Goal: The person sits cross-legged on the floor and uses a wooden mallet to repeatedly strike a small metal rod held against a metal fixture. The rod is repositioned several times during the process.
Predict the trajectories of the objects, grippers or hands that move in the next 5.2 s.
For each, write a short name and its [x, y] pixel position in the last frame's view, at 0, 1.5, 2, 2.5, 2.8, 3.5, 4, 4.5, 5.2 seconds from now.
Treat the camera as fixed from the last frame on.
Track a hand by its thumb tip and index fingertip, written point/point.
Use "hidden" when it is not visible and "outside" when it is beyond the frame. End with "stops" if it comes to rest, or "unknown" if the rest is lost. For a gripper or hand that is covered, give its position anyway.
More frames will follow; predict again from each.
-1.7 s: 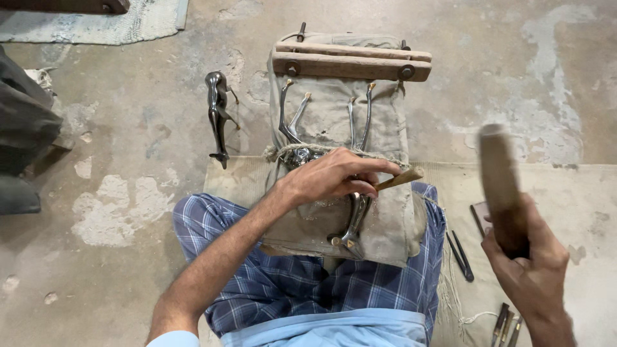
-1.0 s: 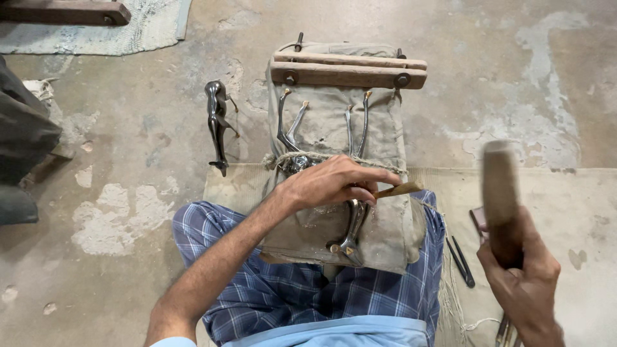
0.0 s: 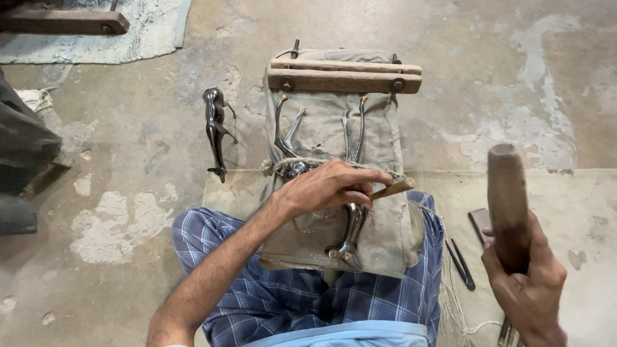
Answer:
wooden mallet stick: [509, 212] [462, 240] [476, 249] [487, 245] [471, 246] [454, 247] [462, 250] [480, 257] [466, 250]
small metal rod (chisel): [389, 190] [390, 197] [407, 208] stops
left hand: [370, 205]/[391, 180] [372, 209]/[398, 189] [381, 220]/[410, 199] [380, 219]/[408, 201] [382, 218]/[411, 202] stops
right hand: [487, 251]/[517, 207] [469, 272]/[490, 231] [422, 275]/[430, 265] [459, 267]/[488, 241] [454, 272]/[482, 238] [451, 277]/[481, 241] stops

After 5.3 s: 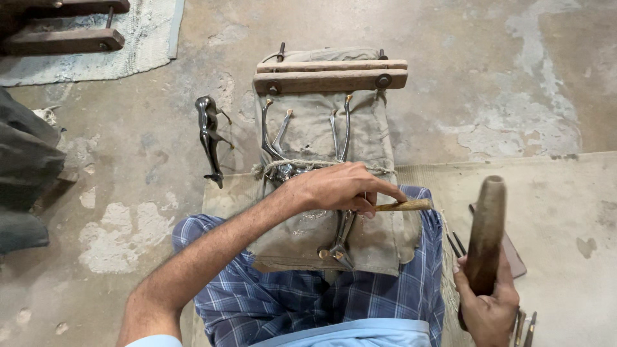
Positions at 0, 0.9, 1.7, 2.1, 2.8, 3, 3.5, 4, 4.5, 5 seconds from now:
wooden mallet stick: [483, 246] [497, 251] [468, 240] [460, 243] [475, 231] [473, 235] [446, 256] [478, 256] [447, 250] [442, 232]
small metal rod (chisel): [400, 205] [396, 187] [398, 190] [396, 184] [399, 191] [399, 194] [401, 212] [401, 211] [402, 191] [383, 176]
left hand: [372, 214]/[404, 197] [375, 205]/[397, 177] [377, 206]/[402, 179] [374, 200]/[395, 172] [375, 206]/[401, 181] [375, 206]/[403, 181] [373, 218]/[405, 206] [372, 216]/[407, 204] [377, 203]/[403, 183] [369, 198]/[382, 166]
right hand: [458, 269]/[492, 234] [447, 282]/[481, 249] [436, 261]/[447, 248] [435, 264]/[449, 245] [450, 262]/[477, 226] [450, 268]/[476, 227] [436, 279]/[470, 248] [442, 274]/[473, 248] [437, 286]/[461, 243] [445, 260]/[451, 220]

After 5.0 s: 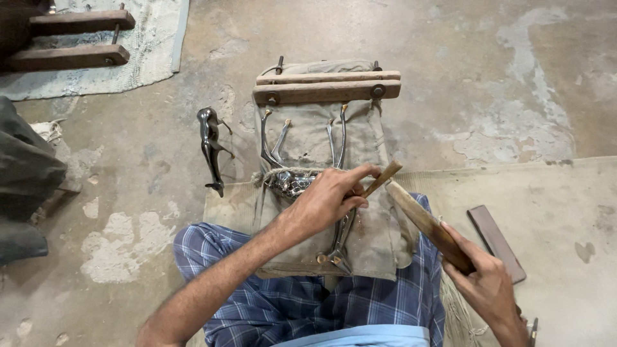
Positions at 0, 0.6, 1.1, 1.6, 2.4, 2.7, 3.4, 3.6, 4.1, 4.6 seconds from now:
wooden mallet stick: [440, 235] [472, 203] [475, 206] [471, 207] [469, 203] [483, 194] [455, 222] [444, 233] [473, 209] [474, 206]
left hand: [366, 202]/[379, 170] [364, 203]/[377, 171] [365, 202]/[380, 167] [363, 203]/[378, 170] [364, 205]/[381, 174] [366, 205]/[383, 174] [370, 201]/[388, 174] stops
right hand: [443, 264]/[448, 224] [473, 220]/[484, 180] [478, 229]/[487, 186] [472, 230]/[483, 188] [473, 230]/[483, 187] [469, 231]/[487, 188] [458, 257]/[467, 212] [446, 262]/[451, 219] [466, 239]/[486, 199] [463, 242]/[482, 198]

